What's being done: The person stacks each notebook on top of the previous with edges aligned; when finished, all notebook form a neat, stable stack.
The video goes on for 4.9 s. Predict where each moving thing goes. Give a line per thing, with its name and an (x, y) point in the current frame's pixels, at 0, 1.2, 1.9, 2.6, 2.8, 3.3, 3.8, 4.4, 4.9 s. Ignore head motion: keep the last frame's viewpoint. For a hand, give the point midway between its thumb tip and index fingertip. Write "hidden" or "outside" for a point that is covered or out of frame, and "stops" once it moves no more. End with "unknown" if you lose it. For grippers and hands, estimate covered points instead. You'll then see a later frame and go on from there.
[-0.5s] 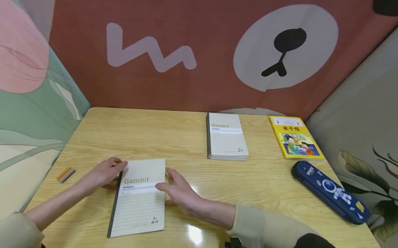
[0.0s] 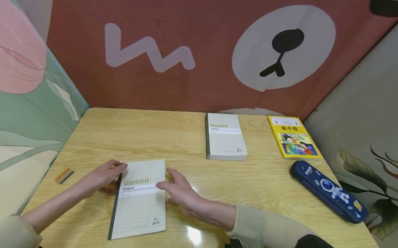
white Gambit notebook: (140, 198) (140, 196) (149, 174) (192, 138) (204, 129) (223, 122) (227, 128) (226, 132) (226, 132)
left hand: (125, 166) (126, 168) (136, 156) (172, 126) (184, 119) (206, 117) (210, 122) (209, 125) (209, 130)
right hand: (163, 177) (163, 181) (177, 163) (213, 129) (224, 120) (242, 113) (243, 119) (241, 125) (240, 127)

